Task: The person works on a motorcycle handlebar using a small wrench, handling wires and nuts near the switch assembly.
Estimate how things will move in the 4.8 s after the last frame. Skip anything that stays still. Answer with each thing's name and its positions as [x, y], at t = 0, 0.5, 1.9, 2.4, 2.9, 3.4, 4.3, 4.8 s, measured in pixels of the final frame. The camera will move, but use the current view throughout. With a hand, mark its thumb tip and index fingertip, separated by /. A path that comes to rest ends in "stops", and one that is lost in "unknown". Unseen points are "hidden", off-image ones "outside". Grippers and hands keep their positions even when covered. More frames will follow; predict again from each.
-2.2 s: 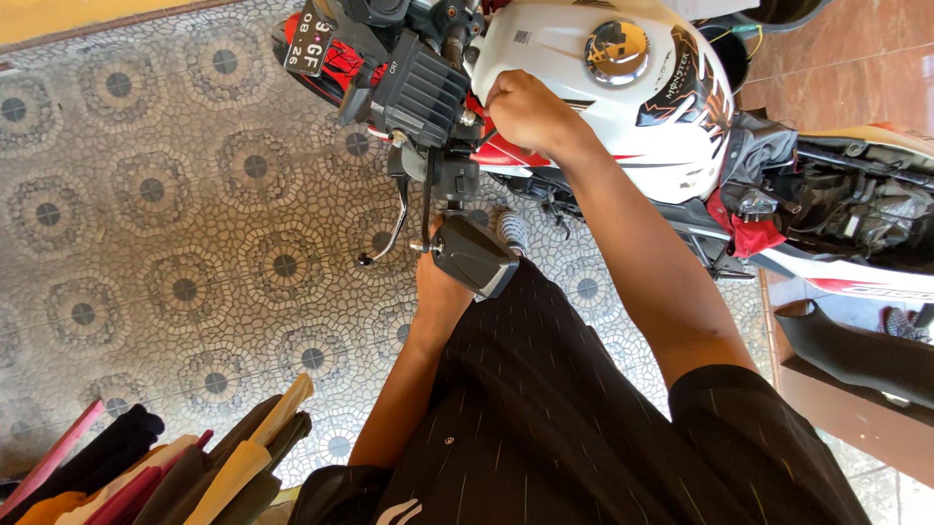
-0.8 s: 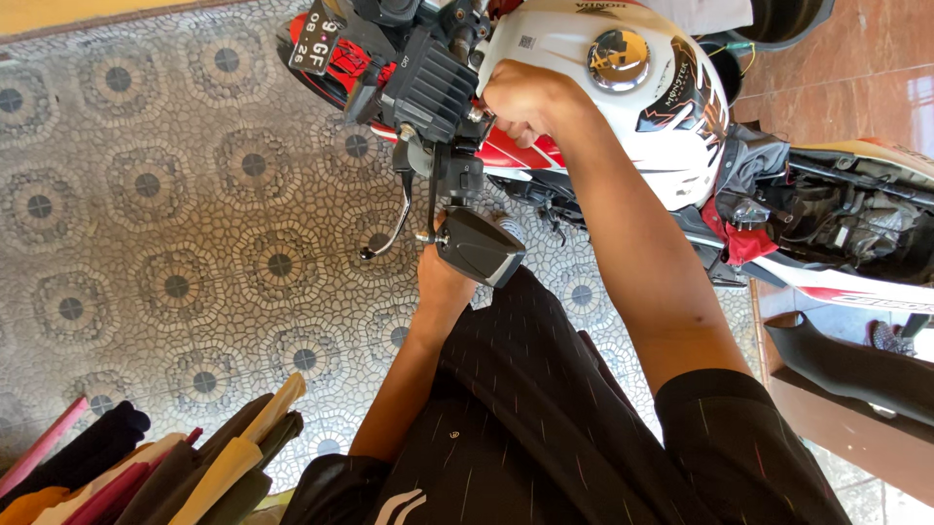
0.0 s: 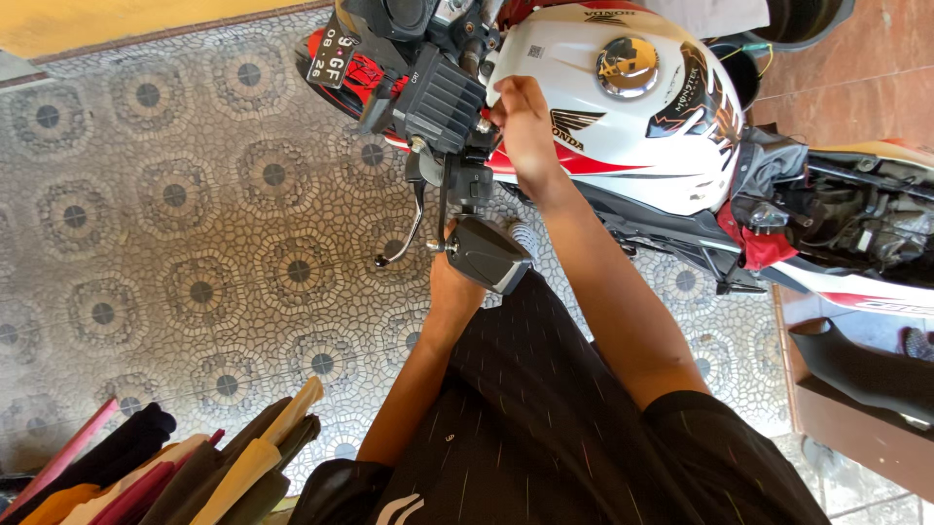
small metal wrench: [496, 139] [495, 146] [490, 147] [492, 150] [491, 156] [487, 133] [482, 95] [483, 111]
left hand: [489, 251]/[466, 224] [490, 245]/[471, 225] [499, 253]/[480, 228] [501, 254]/[467, 227] [500, 251]/[467, 224] [475, 215]/[465, 213] [468, 215]/[458, 210] [470, 141]/[483, 117]
right hand: [507, 88]/[500, 89] [535, 103]/[513, 127] [531, 107]/[505, 136] [534, 108]/[507, 135] [513, 129]/[506, 140] [531, 149]/[537, 138] [483, 95]/[479, 90] [489, 109]/[487, 103]

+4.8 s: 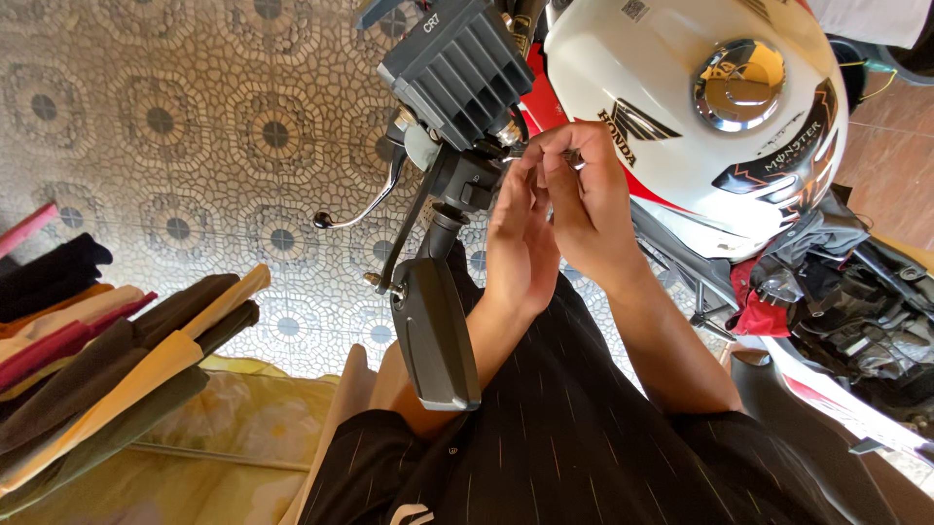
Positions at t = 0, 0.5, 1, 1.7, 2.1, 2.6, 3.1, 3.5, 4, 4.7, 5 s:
small metal wrench: [543, 159] [549, 141] [544, 151] [542, 150] [554, 149] [553, 144] [556, 136] [542, 147] [524, 134] [520, 126] [518, 128]
left hand: [513, 181]/[539, 148] [512, 162]/[538, 143] [512, 161]/[546, 153] [517, 156]/[563, 146] [528, 152]/[555, 149] [530, 155]/[552, 153] [530, 149]/[564, 133] [530, 152]/[546, 132] [508, 140]/[535, 122] [512, 136]/[533, 122] [527, 141]/[541, 124]
right hand: [551, 158]/[551, 151] [547, 136]/[556, 108] [551, 143]/[555, 129] [561, 145]/[566, 121] [599, 128]/[558, 143] [584, 139]/[554, 133] [578, 123]/[567, 112] [581, 148]/[568, 133] [543, 178]/[526, 146] [528, 159]/[519, 132] [518, 159]/[520, 134]

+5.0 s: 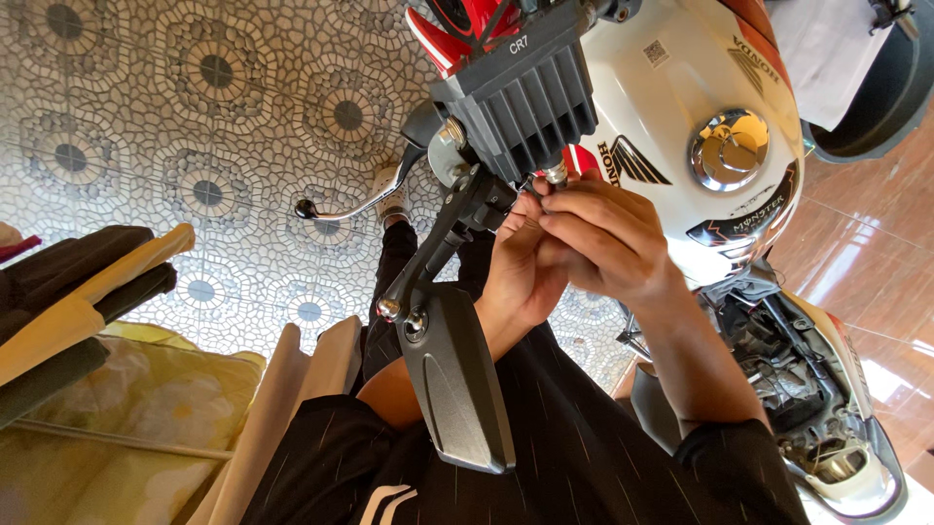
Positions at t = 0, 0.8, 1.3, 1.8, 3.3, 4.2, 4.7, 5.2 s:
small metal wrench: [534, 194] [548, 216] [561, 214] [549, 177] hidden hidden hidden hidden
left hand: [533, 198]/[549, 186] [539, 209]/[554, 196] [542, 209]/[552, 200] [535, 168]/[547, 165] [529, 171]/[526, 174] [470, 134]/[509, 124] [467, 120]/[492, 110] [469, 108]/[485, 110]
right hand: [538, 230]/[547, 212] [539, 226]/[563, 203] [566, 219]/[577, 200] [547, 178]/[562, 163] [533, 210]/[591, 199] [487, 182]/[501, 184] [481, 164]/[497, 157] [483, 152]/[479, 157]

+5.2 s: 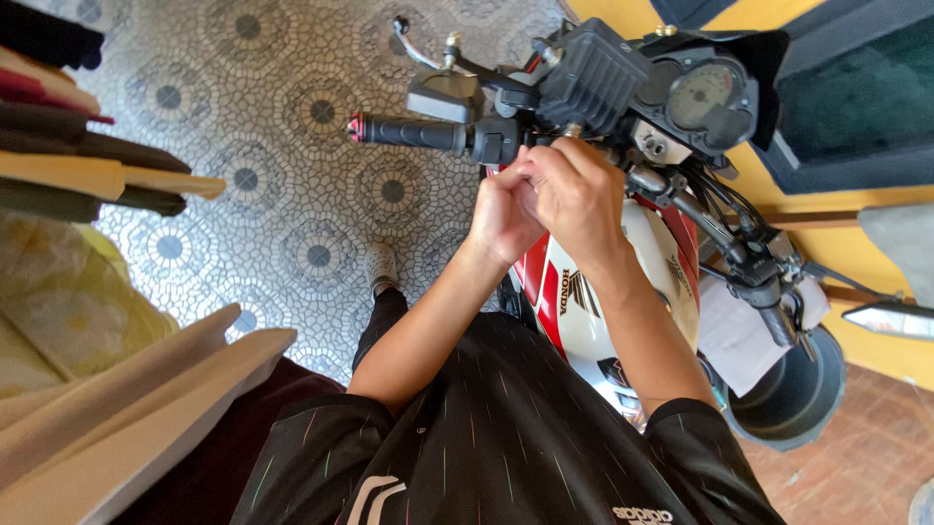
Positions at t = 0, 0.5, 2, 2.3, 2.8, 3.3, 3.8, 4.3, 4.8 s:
small metal wrench: hidden hidden [583, 176] [564, 177] [558, 188] [575, 188] [589, 196] [593, 203] [582, 206]
left hand: [527, 154]/[538, 157] [526, 154]/[529, 174] [584, 196]/[580, 184] [575, 203]/[573, 194] [583, 210]/[584, 207] [586, 209]/[588, 209] [597, 201]/[598, 201] [623, 206]/[621, 163] [627, 212]/[618, 170]
right hand: [534, 160]/[533, 156] [539, 181]/[537, 175] [565, 186]/[559, 177] [566, 182]/[560, 177] [556, 193]/[564, 185] [569, 190]/[561, 192] [588, 193]/[577, 187] [589, 195]/[579, 197] [571, 208]/[570, 206]

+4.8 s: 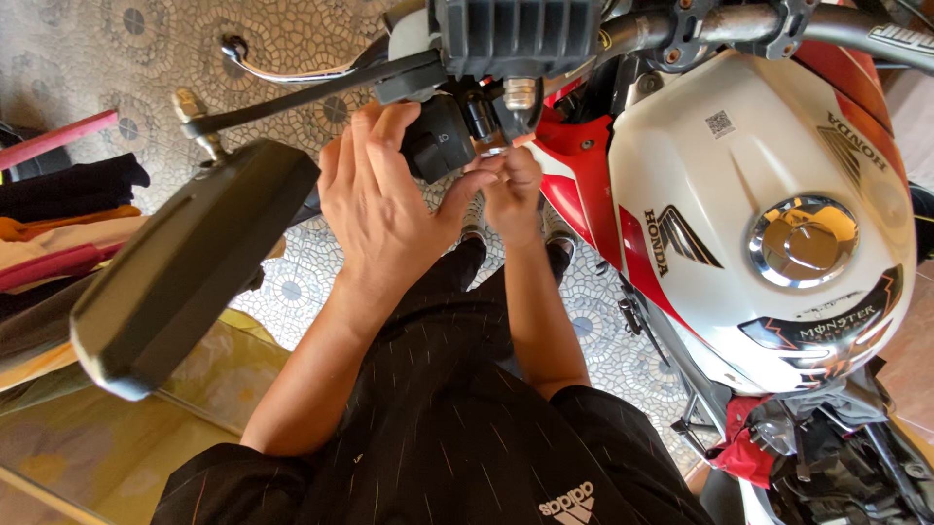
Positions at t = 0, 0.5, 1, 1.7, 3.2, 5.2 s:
small metal wrench: [496, 152] [516, 192] [503, 194] [507, 225] [536, 147] hidden
left hand: [498, 165]/[406, 108] [492, 165]/[400, 112] [480, 168]/[391, 114] [447, 199]/[368, 123] [449, 189]/[386, 112] [389, 273]/[381, 245]
right hand: [479, 164]/[479, 162] [496, 183]/[486, 190] [494, 131]/[528, 122] [498, 165]/[532, 161] [523, 129]/[497, 169] unknown

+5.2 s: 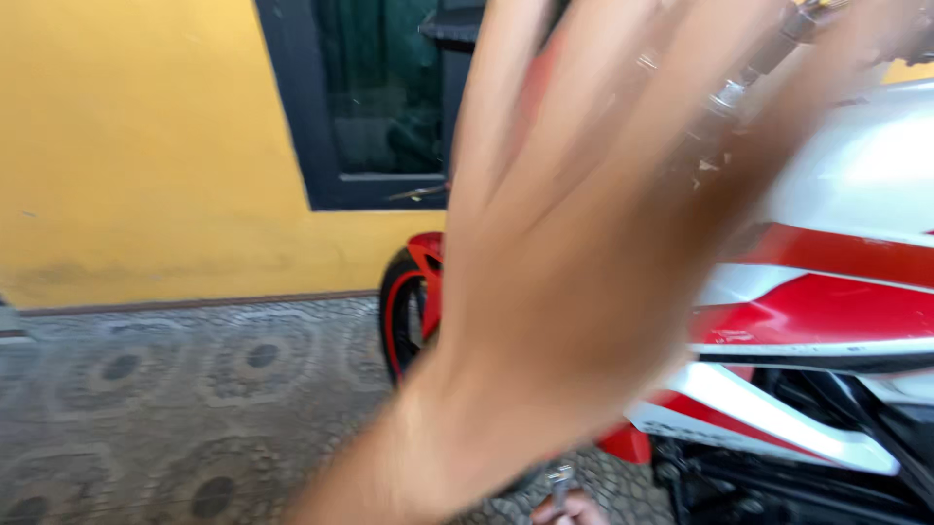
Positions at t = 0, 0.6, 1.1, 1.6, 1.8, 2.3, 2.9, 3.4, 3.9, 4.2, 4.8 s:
small metal wrench: hidden outside outside outside outside outside [839, 271] [882, 268] [838, 261] [830, 259] [831, 249]
left hand: [516, 276]/[495, 213] [713, 348]/[700, 295] [706, 364]/[686, 306] [696, 355]/[684, 332] [686, 345]/[674, 326] [673, 330]/[667, 306] [788, 68]/[771, 18] outside outside outside outside

